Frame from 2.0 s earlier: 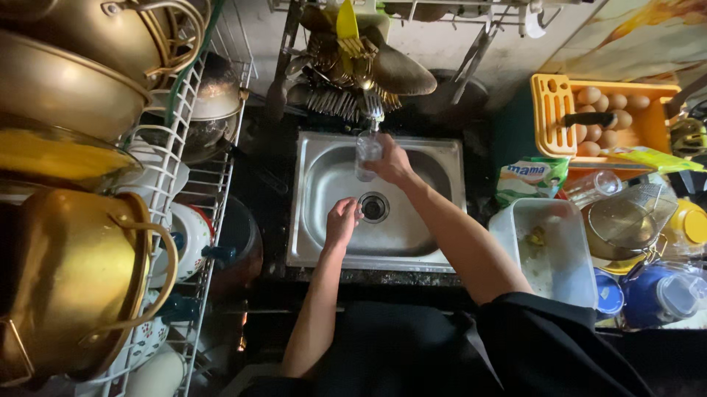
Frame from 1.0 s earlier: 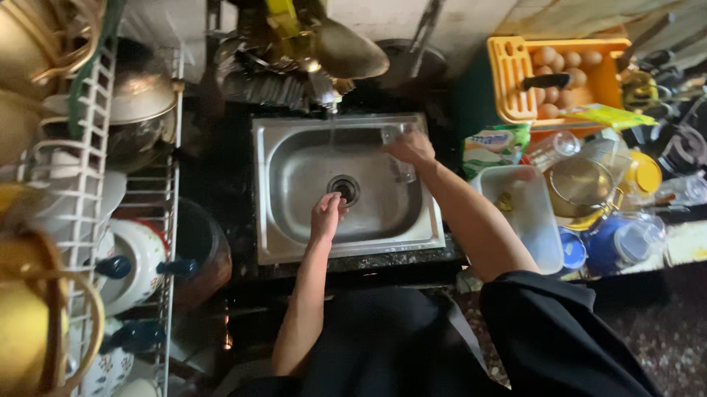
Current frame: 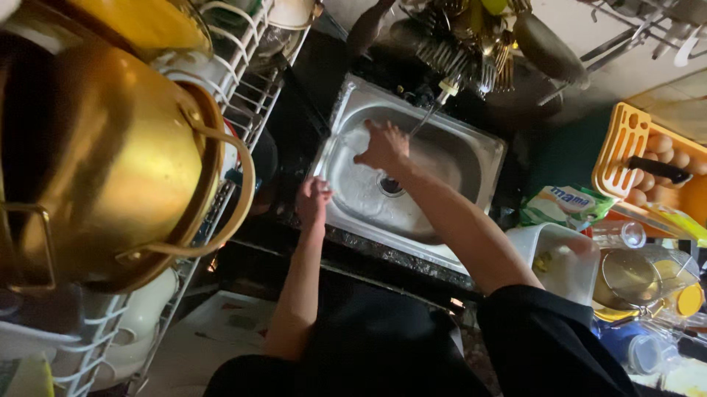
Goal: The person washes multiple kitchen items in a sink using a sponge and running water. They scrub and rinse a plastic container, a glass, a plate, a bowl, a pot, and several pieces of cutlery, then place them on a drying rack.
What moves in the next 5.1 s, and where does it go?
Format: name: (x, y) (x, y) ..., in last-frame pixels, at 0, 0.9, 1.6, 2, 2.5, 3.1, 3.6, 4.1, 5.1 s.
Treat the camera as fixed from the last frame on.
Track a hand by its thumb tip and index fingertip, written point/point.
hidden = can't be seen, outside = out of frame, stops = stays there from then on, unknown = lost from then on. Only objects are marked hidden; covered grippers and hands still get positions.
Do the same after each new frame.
clear drinking glass: (367, 144) (384, 218) (426, 180) (402, 118) (413, 120) (410, 116) (410, 120) (365, 201) (369, 225)
left hand: (318, 175)/(321, 174) (312, 203)/(313, 195) (325, 196)/(327, 188) (325, 195)/(330, 190) (324, 194)/(329, 191) (323, 194)/(328, 191) (325, 194)/(326, 192) (368, 210)/(362, 167) (352, 217)/(375, 210)
right hand: (355, 164)/(366, 120) (374, 247)/(365, 201) (409, 183)/(427, 147) (391, 125)/(420, 106) (402, 127)/(429, 103) (401, 127)/(427, 106) (398, 130)/(425, 111) (358, 207)/(386, 194) (446, 249)/(434, 240)

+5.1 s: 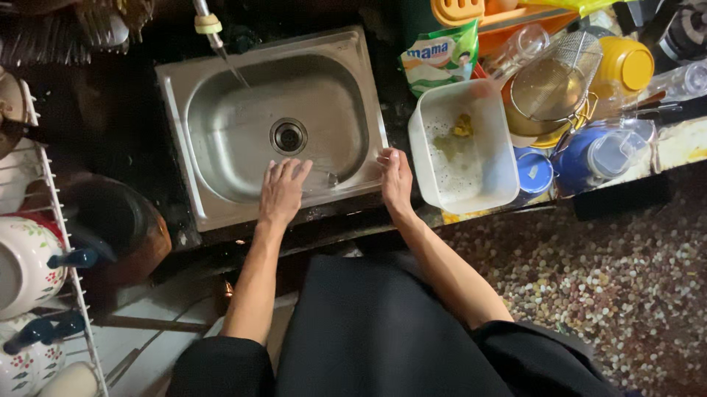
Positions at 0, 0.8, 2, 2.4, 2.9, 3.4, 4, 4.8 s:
clear drinking glass: (313, 179) hidden (278, 103) (321, 67) (261, 75) (349, 146) (356, 153) (340, 146)
left hand: (292, 182)/(308, 162) (335, 157)/(331, 119) (296, 117)/(269, 94) (271, 123)/(273, 120) (259, 126)/(263, 126) (237, 81)/(205, 65) (251, 90)/(220, 60) (276, 75)/(281, 78)
right hand: (395, 155)/(383, 153) (387, 152)/(384, 148) (266, 97)/(285, 76) (298, 67)/(319, 47) (261, 96)/(267, 47) (333, 150)/(345, 112) (342, 156)/(354, 124) (324, 150)/(342, 122)

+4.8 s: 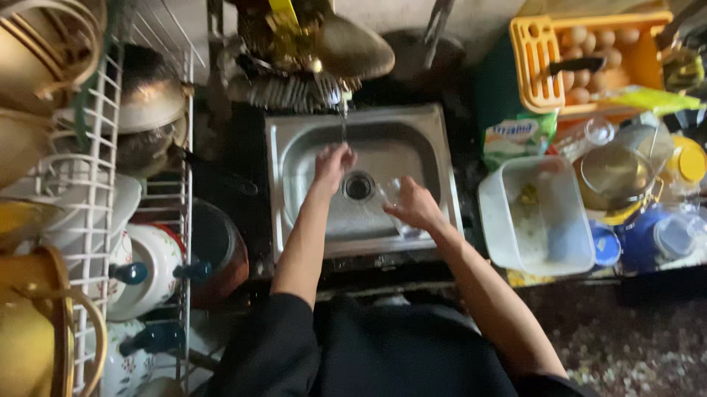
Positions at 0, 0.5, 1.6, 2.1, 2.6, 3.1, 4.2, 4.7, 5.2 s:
clear drinking glass: (398, 206) (367, 159) (341, 139) (332, 126) (345, 136) (379, 130) (341, 138) (388, 161) (392, 180)
left hand: (349, 139)/(351, 142) (313, 137)/(328, 140) (336, 213)/(328, 217) (331, 205)/(328, 210) (332, 115)/(351, 118) (355, 119)/(365, 124) (288, 181)/(303, 176) (303, 190)/(315, 186) (333, 194)/(354, 185)
right hand: (384, 208)/(401, 185) (361, 171)/(379, 137) (338, 156)/(345, 113) (321, 145)/(340, 106) (341, 152)/(355, 105) (353, 152)/(341, 127) (361, 115)/(358, 118) (398, 133)/(377, 145) (369, 190)/(394, 155)

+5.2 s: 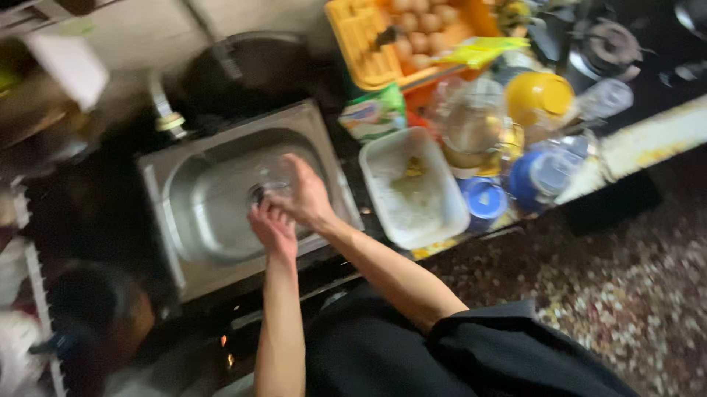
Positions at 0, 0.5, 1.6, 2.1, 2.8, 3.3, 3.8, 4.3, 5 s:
clear drinking glass: (278, 182) (452, 157) (568, 209) (588, 200) (598, 163) stops
left hand: (250, 207)/(273, 192) (347, 160)/(375, 150) (486, 238)/(495, 242) (478, 216)/(494, 226) (461, 193)/(475, 208) (287, 185)/(306, 177) (183, 267)/(191, 248) (144, 305)/(150, 287) (123, 320)/(129, 313)
right hand: (270, 197)/(288, 155) (438, 178)/(474, 141) (559, 203)/(529, 200) (576, 203)/(536, 203) (623, 225)/(604, 226) (424, 133)/(428, 142) (251, 222)/(248, 218) (124, 270)/(131, 267) outside

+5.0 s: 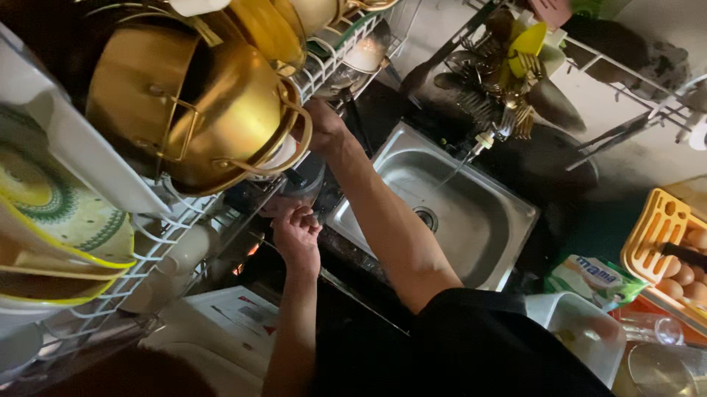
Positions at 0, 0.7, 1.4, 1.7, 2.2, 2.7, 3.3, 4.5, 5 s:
white ceramic bowl: hidden (314, 118) (456, 230) (465, 230) (428, 228) (411, 226) (416, 236) (395, 238) (430, 238)
white ceramic deep plate: hidden (290, 149) (405, 250) (417, 249) (444, 207) (432, 213) (437, 224) (442, 236) (449, 237)
left hand: (290, 208)/(295, 207) (300, 208)/(312, 203) (375, 204)/(390, 203) (397, 205)/(413, 205) (389, 202)/(402, 200) (372, 209)/(386, 205) (374, 221)/(385, 217) (364, 214)/(369, 215) (393, 211)/(392, 215)
right hand: (286, 88)/(270, 88) (338, 119)/(328, 121) (468, 241)/(454, 228) (480, 242)/(469, 235) (462, 209)/(455, 206) (436, 205)/(430, 205) (443, 218)/(430, 215) (446, 248)/(434, 251) (442, 237)/(431, 234)

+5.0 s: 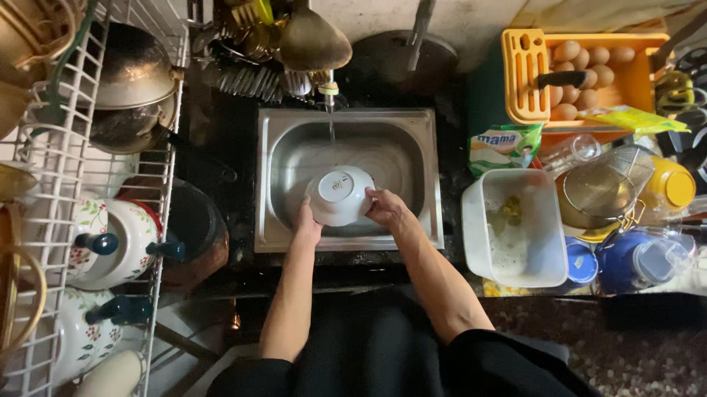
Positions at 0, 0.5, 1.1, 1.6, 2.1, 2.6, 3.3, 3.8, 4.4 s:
white ceramic bowl: (339, 194) (316, 189) (311, 188) (311, 190) (316, 198) stops
blackened pan with long black handle: (130, 126) (130, 126) (130, 126) (130, 126) (130, 126) (130, 126) (160, 158) (270, 167) (322, 167)
steel saucepan with scorched base: (133, 69) (133, 69) (133, 69) (133, 69) (133, 69) (133, 69) (148, 87) (285, 135) (380, 159)
left hand: (307, 188)/(313, 190) (297, 203)/(299, 205) (299, 217)/(307, 213) (293, 214)/(302, 210) (228, 152)/(226, 146) (246, 148)/(252, 147) (288, 206)/(287, 203) (346, 236)/(344, 233) (357, 224)/(348, 220)
right hand: (362, 181)/(354, 184) (335, 177)/(331, 176) (327, 204)/(328, 195) (340, 200)/(343, 198) (351, 189)/(348, 187) (301, 157)/(295, 143) (214, 99)/(211, 88) (328, 176)/(332, 167) (384, 198)/(401, 180)

